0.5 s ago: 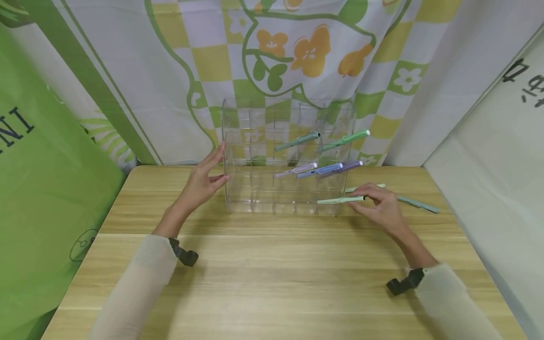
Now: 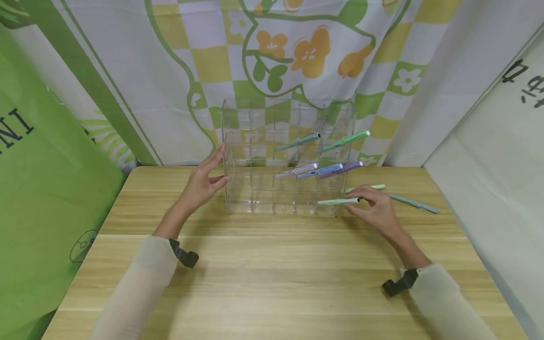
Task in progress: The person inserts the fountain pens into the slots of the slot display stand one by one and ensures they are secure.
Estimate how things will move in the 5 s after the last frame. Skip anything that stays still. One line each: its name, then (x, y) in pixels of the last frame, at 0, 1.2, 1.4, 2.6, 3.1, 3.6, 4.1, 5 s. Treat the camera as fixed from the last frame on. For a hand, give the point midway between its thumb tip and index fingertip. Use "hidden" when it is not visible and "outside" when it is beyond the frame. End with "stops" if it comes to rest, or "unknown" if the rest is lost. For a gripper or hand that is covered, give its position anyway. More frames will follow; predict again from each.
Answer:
right hand: (349, 203) (369, 201) (374, 198) (375, 191) (373, 192) (374, 193) (375, 194) (384, 195)

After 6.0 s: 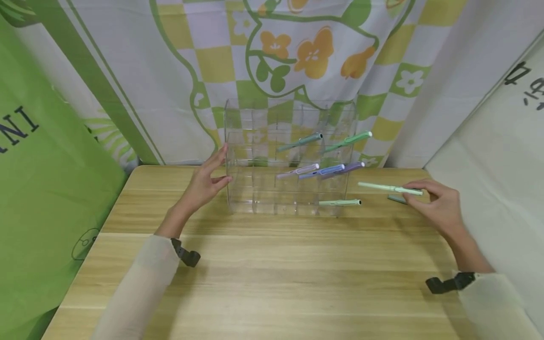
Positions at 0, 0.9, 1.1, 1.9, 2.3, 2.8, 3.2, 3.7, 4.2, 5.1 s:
pale green fountain pen: (390, 188) (386, 189) (381, 189) (347, 196) (333, 201) (323, 200) (320, 203) stops
right hand: (407, 194) (404, 192) (400, 194) (362, 199) (347, 201) (336, 201) (334, 203) (329, 203) (328, 200) (333, 200)

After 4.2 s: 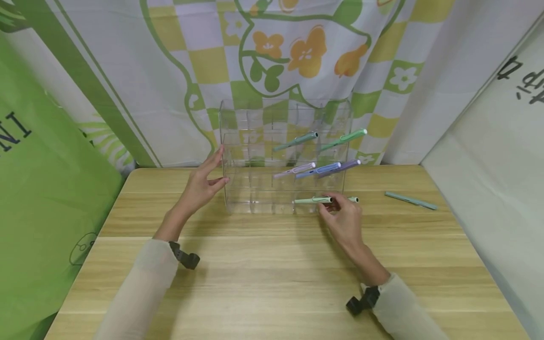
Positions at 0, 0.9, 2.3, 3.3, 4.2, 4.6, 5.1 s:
right hand: (325, 199) (330, 198) (375, 192) (396, 200) (415, 204) stops

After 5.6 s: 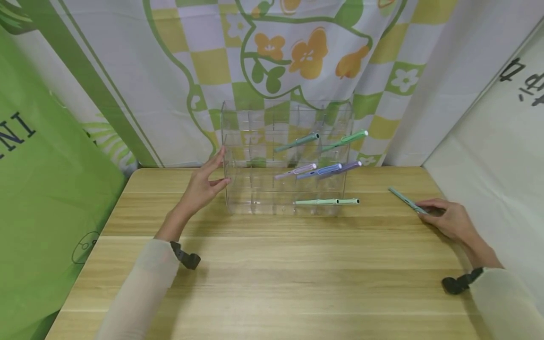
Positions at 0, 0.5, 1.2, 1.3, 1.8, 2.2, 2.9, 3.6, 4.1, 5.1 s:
teal fountain pen: (410, 203) (410, 206) (411, 209) (411, 209) (411, 211) (408, 216) (390, 221) (363, 228) (347, 220) (313, 204)
right hand: (420, 209) (421, 211) (423, 212) (424, 212) (424, 212) (422, 216) (403, 223) (374, 230) (359, 222) (320, 205)

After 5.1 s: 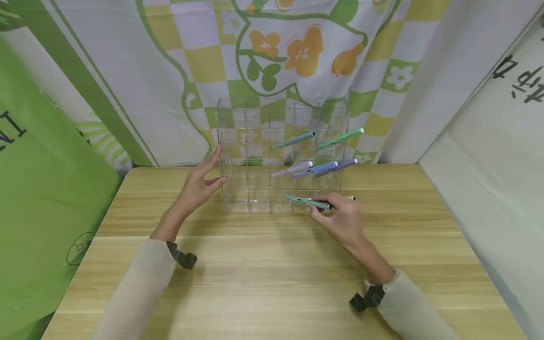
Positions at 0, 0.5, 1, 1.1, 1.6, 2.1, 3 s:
teal fountain pen: (309, 202) (296, 201) (293, 200) stops
right hand: (317, 203) (304, 202) (300, 199) (298, 199) (294, 198) (294, 197) (301, 197)

